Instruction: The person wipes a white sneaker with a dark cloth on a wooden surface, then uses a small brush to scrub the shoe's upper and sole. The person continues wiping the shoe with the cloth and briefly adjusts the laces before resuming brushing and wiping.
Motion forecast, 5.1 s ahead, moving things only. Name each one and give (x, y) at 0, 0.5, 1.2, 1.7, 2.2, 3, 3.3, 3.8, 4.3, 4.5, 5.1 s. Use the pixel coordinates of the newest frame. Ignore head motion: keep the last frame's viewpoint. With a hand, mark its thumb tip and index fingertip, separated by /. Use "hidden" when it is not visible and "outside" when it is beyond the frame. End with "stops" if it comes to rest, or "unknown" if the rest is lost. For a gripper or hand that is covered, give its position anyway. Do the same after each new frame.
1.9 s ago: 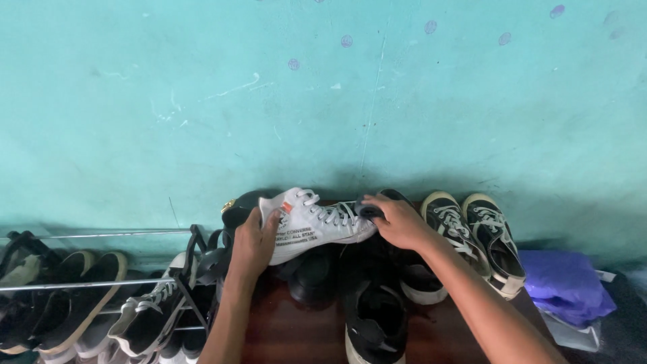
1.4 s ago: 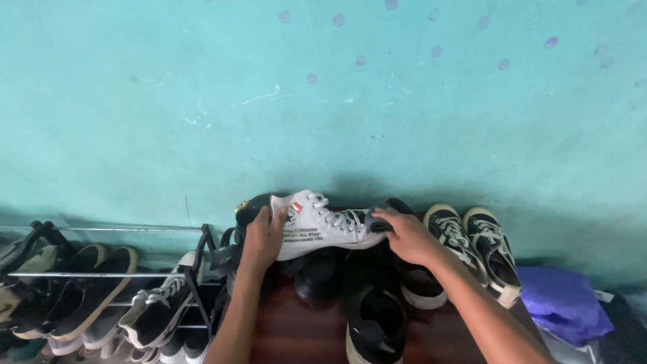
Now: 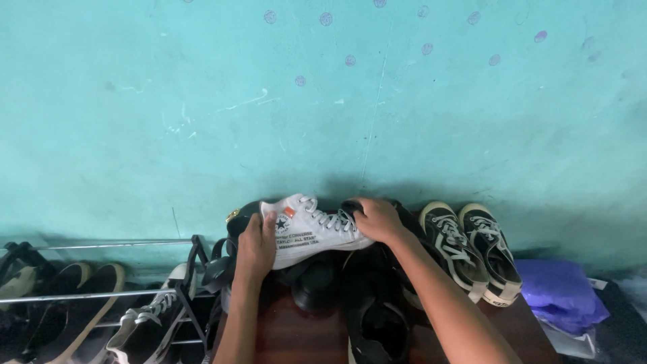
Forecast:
white and black high-top sneaker: (313, 232) (310, 228) (306, 217) (305, 221) (315, 221) (300, 253) (324, 246) (295, 252) (301, 247) (302, 245) (295, 254)
dark gray cloth pad with yellow inside: (351, 209) (358, 228) (321, 237) (346, 211) (393, 202) (376, 205) (283, 226) (341, 212) (360, 216) (368, 223) (316, 210)
left hand: (269, 215)/(270, 229) (264, 212)/(267, 227) (251, 208)/(263, 222) (253, 209)/(265, 223) (258, 206)/(270, 220) (277, 252)/(251, 227) (257, 247)/(258, 233) (279, 251)/(253, 235) stops
right hand: (355, 213)/(351, 201) (368, 241)/(347, 218) (328, 251)/(303, 246) (346, 227)/(336, 208) (375, 192)/(383, 196) (379, 218)/(381, 178) (281, 261)/(245, 244) (337, 241)/(308, 211) (368, 237)/(345, 196) (374, 234)/(363, 202) (312, 244)/(284, 214)

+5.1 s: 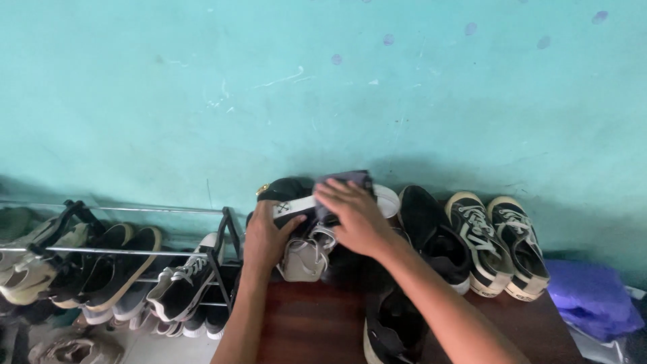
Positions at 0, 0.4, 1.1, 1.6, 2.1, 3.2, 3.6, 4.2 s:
white and black high-top sneaker: (319, 231) (335, 224) (321, 222) (325, 221) (320, 220) (348, 222) (336, 224) (335, 223)
dark gray cloth pad with yellow inside: (344, 189) (285, 200) (275, 205) (273, 223) (271, 225) (308, 214) (376, 197) (365, 199)
left hand: (303, 223)/(279, 208) (301, 221)/(278, 199) (280, 223)/(274, 211) (271, 240)/(271, 213) (267, 243)/(272, 219) (308, 223)/(298, 211) (316, 216)/(301, 201) (315, 215)/(303, 201)
right hand: (337, 221)/(312, 190) (294, 210)/(269, 189) (307, 214)/(307, 193) (308, 212)/(316, 196) (308, 214)/(314, 197) (328, 233)/(303, 203) (394, 214)/(379, 177) (377, 223)/(375, 179)

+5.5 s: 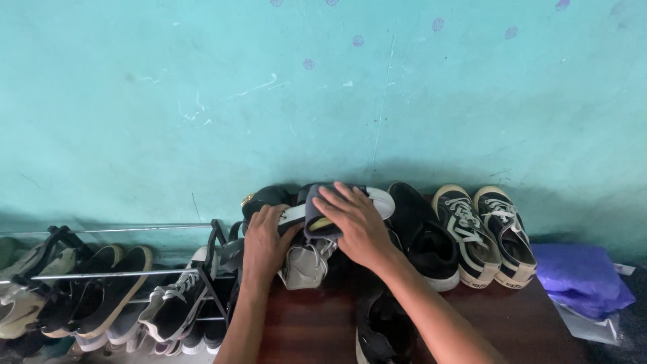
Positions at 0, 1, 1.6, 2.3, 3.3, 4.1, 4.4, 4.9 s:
white and black high-top sneaker: (315, 235) (321, 232) (318, 231) (328, 227) (308, 207) (310, 215) (299, 216) (295, 214)
dark gray cloth pad with yellow inside: (323, 210) (363, 209) (337, 202) (394, 192) (303, 218) (359, 210) (378, 223) (355, 224)
black sneaker with white sole: (384, 313) (384, 313) (384, 313) (384, 313) (384, 313) (384, 313) (384, 313) (372, 283)
left hand: (300, 225)/(287, 208) (303, 219)/(291, 194) (294, 225)/(285, 206) (287, 213)/(283, 214) (276, 191)/(279, 200) (271, 201)/(265, 200) (257, 208)/(255, 220) (248, 211)/(249, 226)
right hand: (345, 228)/(313, 199) (379, 224)/(366, 188) (357, 212)/(333, 180) (381, 202)/(390, 207) (320, 227)/(294, 199) (376, 225)/(354, 192) (383, 241)/(384, 216) (370, 232)/(360, 209)

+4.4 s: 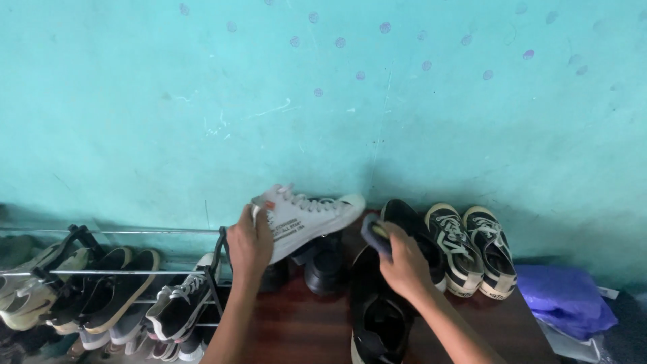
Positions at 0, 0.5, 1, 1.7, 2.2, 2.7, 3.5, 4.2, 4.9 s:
white and black high-top sneaker: (303, 219) (299, 218) (294, 220) (288, 215) (295, 209) (282, 211) (287, 209) (284, 209) (302, 225)
dark gray cloth pad with yellow inside: (375, 234) (354, 234) (333, 211) (313, 215) (266, 246) (303, 211) (314, 211) (269, 225) (338, 231)
black sneaker with white sole: (380, 308) (367, 286) (363, 253) stops
left hand: (266, 209)/(264, 221) (258, 213)/(257, 227) (256, 206)/(259, 221) (254, 202)/(256, 207) (247, 216)/(257, 223) (246, 211)/(254, 220) (254, 204)/(245, 215) (243, 243)/(243, 242) (270, 216)/(263, 220)
right hand: (379, 249)/(381, 227) (368, 242)/(360, 220) (348, 224)/(330, 197) (326, 237)/(312, 203) (280, 267)/(248, 244) (319, 227)/(299, 195) (334, 226)/(312, 190) (282, 237)/(262, 207) (363, 237)/(334, 217)

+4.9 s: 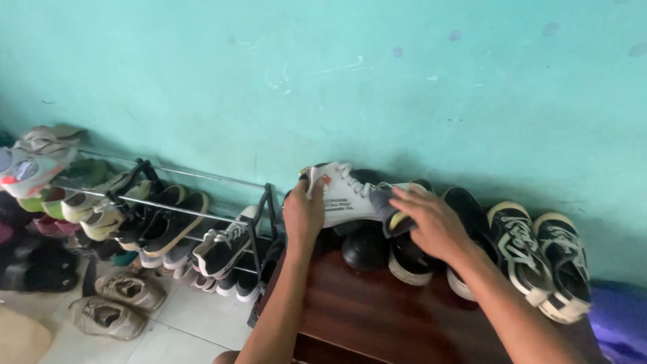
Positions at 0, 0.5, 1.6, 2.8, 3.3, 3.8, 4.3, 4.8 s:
white and black high-top sneaker: (352, 198) (362, 202) (360, 201) (371, 208) (371, 208) (343, 178) (371, 186) (371, 187)
dark gray cloth pad with yellow inside: (392, 211) (438, 207) (418, 208) (461, 221) stops
left hand: (322, 183)/(313, 186) (321, 183)/(316, 199) (321, 185)/(316, 195) (367, 200)/(351, 218) (340, 203)/(337, 212) (327, 237)/(327, 236) (359, 219)/(358, 236) (364, 224)/(360, 238)
right hand: (417, 222)/(388, 196) (441, 223)/(444, 225) (441, 228)/(413, 203) (385, 208)/(386, 193) (389, 216)/(400, 172) (369, 222)/(372, 190) (401, 211)/(395, 200) (401, 207)/(390, 205)

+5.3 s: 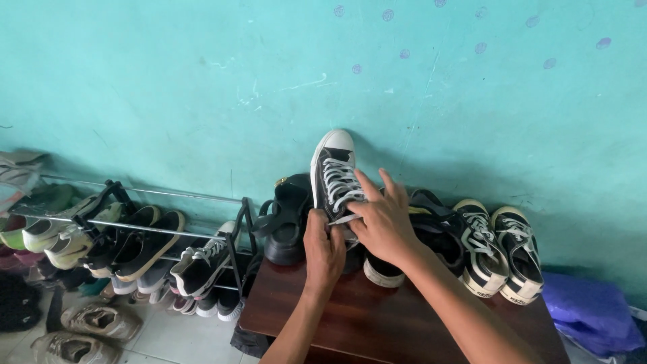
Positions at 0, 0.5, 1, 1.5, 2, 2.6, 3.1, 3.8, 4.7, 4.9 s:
white and black high-top sneaker: (337, 184) (333, 187) (337, 207) (333, 215) (338, 216) (348, 229) stops
left hand: (333, 225)/(333, 231) (326, 218)/(323, 230) (319, 214)/(311, 223) (314, 204)/(312, 214) (326, 203)/(322, 209) (336, 207)/(342, 206) (336, 207)/(336, 210) (343, 198)/(336, 217) (348, 203)/(344, 205) (349, 194)/(348, 199)
right hand: (352, 218)/(347, 208) (351, 205)/(344, 194) (354, 230)/(354, 222) (339, 222)/(336, 211) (351, 226)/(349, 214) (354, 212)/(358, 205) (376, 225)/(369, 234) (362, 220)/(356, 204) (362, 207)/(360, 195) (361, 208)/(369, 207)

